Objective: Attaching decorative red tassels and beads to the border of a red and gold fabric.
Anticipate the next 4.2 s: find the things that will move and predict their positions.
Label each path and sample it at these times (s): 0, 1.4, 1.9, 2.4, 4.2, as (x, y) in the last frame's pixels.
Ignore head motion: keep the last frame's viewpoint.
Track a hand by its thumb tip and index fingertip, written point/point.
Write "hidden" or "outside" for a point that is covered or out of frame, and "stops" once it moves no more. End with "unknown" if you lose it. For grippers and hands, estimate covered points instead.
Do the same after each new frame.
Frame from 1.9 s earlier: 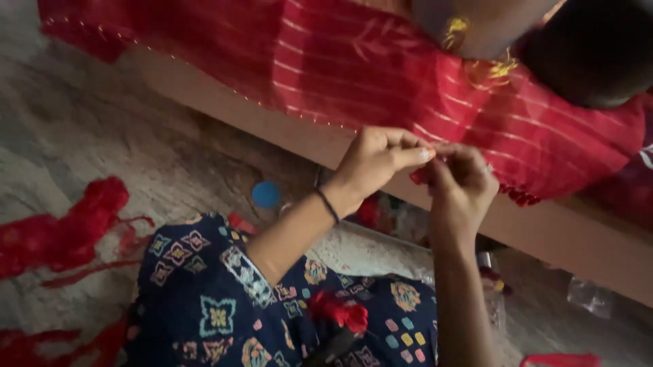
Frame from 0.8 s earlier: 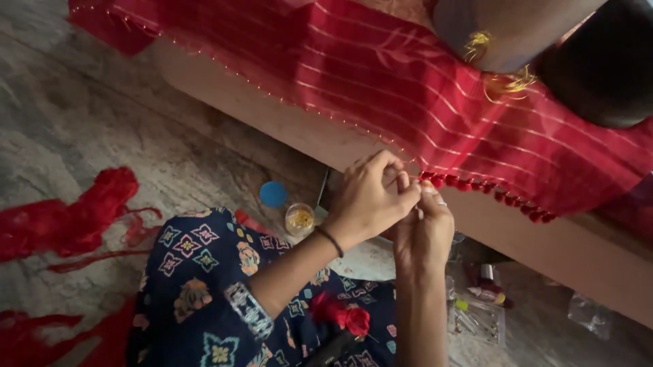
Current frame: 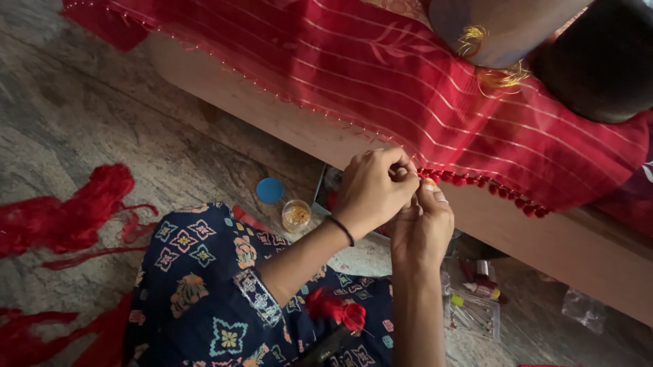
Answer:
red and gold striped fabric: (393, 87) (408, 92) (399, 94) (401, 95) (438, 123)
left hand: (415, 175)/(409, 175) (448, 169)/(445, 166) (442, 158)/(441, 156) (415, 163)/(413, 155) (421, 152)/(422, 154)
right hand: (430, 181)/(420, 176) (460, 167)/(454, 167) (443, 173)/(452, 165) (428, 174)/(431, 170) outside

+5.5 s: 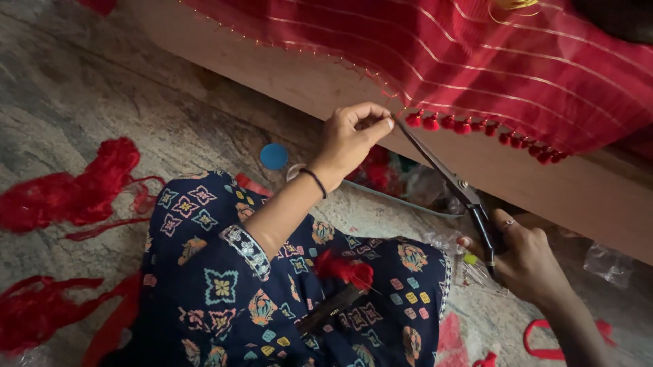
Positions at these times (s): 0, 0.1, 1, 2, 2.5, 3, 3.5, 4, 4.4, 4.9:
black-handled scissors: (461, 190) (463, 191) hidden (337, 352) stops
brown comb: (331, 308) (331, 308) (331, 308) (331, 308) (331, 308) (325, 270) (496, 331) (551, 321) (506, 252) (462, 241)
red silk thread bundle on a needle: (346, 269) (346, 269) (346, 269) hidden hidden (331, 233) (433, 205) (495, 240) (445, 252) (427, 254)
needle with thin red thread: (395, 115) (394, 116) (220, 222) (238, 198) stops
left hand: (390, 122)/(392, 123) (390, 122)/(391, 124) (191, 184)/(187, 179) (368, 255)/(373, 251) (371, 242)/(374, 242) (368, 195)/(370, 198) (465, 164)/(470, 165) (495, 233)/(502, 236) (408, 251)/(411, 254) (381, 249)/(384, 250)

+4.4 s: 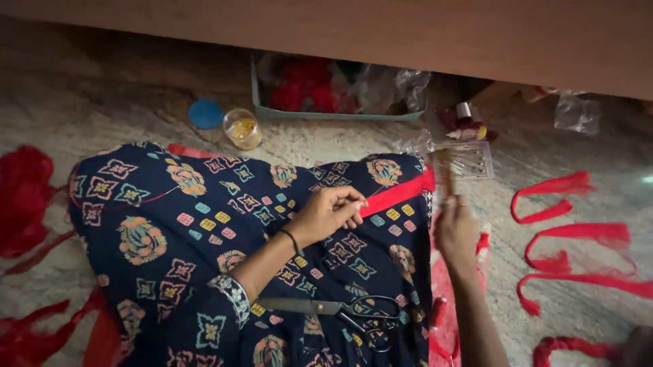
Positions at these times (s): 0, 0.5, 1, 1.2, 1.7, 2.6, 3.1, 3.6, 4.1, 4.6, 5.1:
brown comb: (445, 183) (396, 188) (421, 192) (445, 168) (424, 191) (456, 184) (443, 188) (430, 191) (419, 195) (461, 193) (348, 273)
red silk thread bundle on a needle: (396, 195) (382, 202) (379, 202) (377, 202) (381, 204) (374, 203) (377, 203) (376, 203) (373, 203) (378, 208) (373, 204)
left hand: (361, 205)/(366, 206) (334, 210)/(338, 210) (337, 209)/(338, 210) (330, 207)/(333, 207) (334, 209)/(336, 211) (323, 212)/(323, 210) (325, 214)/(325, 213) (319, 216)/(320, 207) (323, 217)/(324, 215) (327, 222)/(329, 215) (368, 183)/(367, 181)
right hand: (437, 202)/(436, 201) (422, 213)/(423, 203) (438, 197)/(441, 190) (449, 193)/(447, 182) (429, 216)/(432, 203) (451, 211)/(452, 211) (496, 213)/(490, 199) (382, 247)/(381, 228) (424, 215)/(431, 212) (453, 213)/(455, 218) (384, 197)/(380, 185)

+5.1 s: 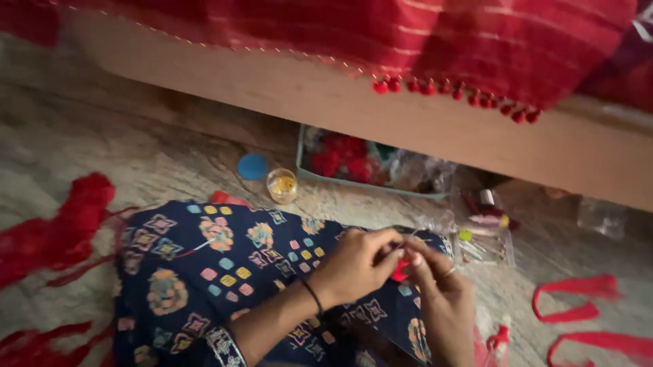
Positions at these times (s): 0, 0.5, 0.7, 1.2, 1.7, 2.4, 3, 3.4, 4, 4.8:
red silk thread bundle on a needle: (400, 269) (388, 212) (381, 195) (354, 152) (352, 148) (351, 148) (341, 131) (358, 127) (376, 115) (353, 166)
red and gold striped fabric: (377, 36) (377, 36) outside outside outside outside outside outside outside outside
left hand: (400, 251)/(399, 248) (371, 116)/(362, 114) (364, 97)/(368, 100) (359, 117)/(355, 117) (360, 113)/(361, 116) (359, 114)/(355, 117) (360, 114)/(353, 115) (374, 124)/(384, 99) (372, 97)/(388, 101) (375, 105)/(391, 111)
right hand: (412, 263)/(409, 250) (436, 165)/(431, 164) (408, 154)/(407, 148) (378, 118)/(375, 114) (374, 113)/(373, 113) (372, 113)/(371, 112) (379, 110)/(378, 99) (401, 92)/(403, 98) (400, 67)/(405, 52) (408, 68)/(411, 57)

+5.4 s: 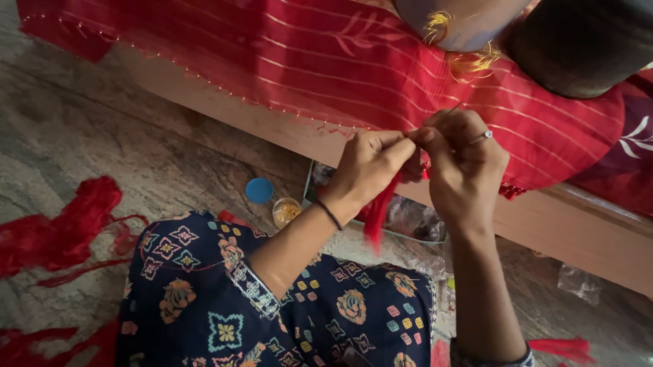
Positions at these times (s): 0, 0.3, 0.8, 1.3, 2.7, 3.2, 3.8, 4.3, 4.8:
red silk thread bundle on a needle: (380, 209) (422, 145) (425, 144) (427, 144) (432, 142) (432, 135) (432, 132) (435, 126) (432, 123)
left hand: (414, 140)/(422, 159) (416, 148)/(427, 167) (415, 150)/(425, 168) (413, 152)/(421, 177) (413, 160)/(424, 177) (408, 159)/(418, 181) (406, 156)/(413, 180) (403, 150)/(412, 172) (402, 145)/(409, 168)
right hand: (431, 128)/(433, 134) (493, 68)/(487, 69) (506, 39)/(511, 41) (520, 46)/(524, 51) (556, 39)/(550, 43) (557, 23)/(537, 32) (553, 12)/(545, 21) (577, 11)/(564, 13) (589, 1)/(571, 6)

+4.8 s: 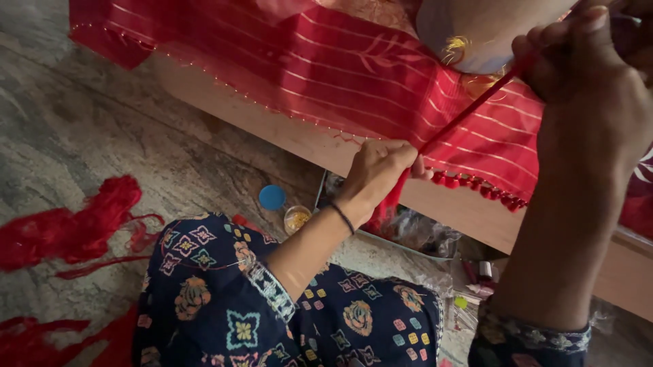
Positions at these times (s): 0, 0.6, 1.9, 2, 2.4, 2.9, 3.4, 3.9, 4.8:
red silk thread bundle on a needle: (445, 131) (445, 137) (454, 153) (453, 154) (472, 150) (476, 154) (472, 154) (463, 158) (464, 147)
left hand: (414, 151)/(420, 173) (413, 160)/(419, 183) (409, 194)/(400, 141) (405, 191)/(405, 141) (429, 183)/(440, 146) (427, 173)/(427, 163) (427, 175)/(426, 171) (411, 179)/(409, 171) (425, 174)/(435, 177)
right hand: (597, 23)/(580, 28) (586, 33)/(573, 35) (588, 85)/(570, 90) (582, 86)/(563, 92) (602, 76)/(587, 88) (607, 83)/(592, 97) (606, 85)/(589, 94) (603, 95)/(589, 96) (602, 72)/(588, 70)

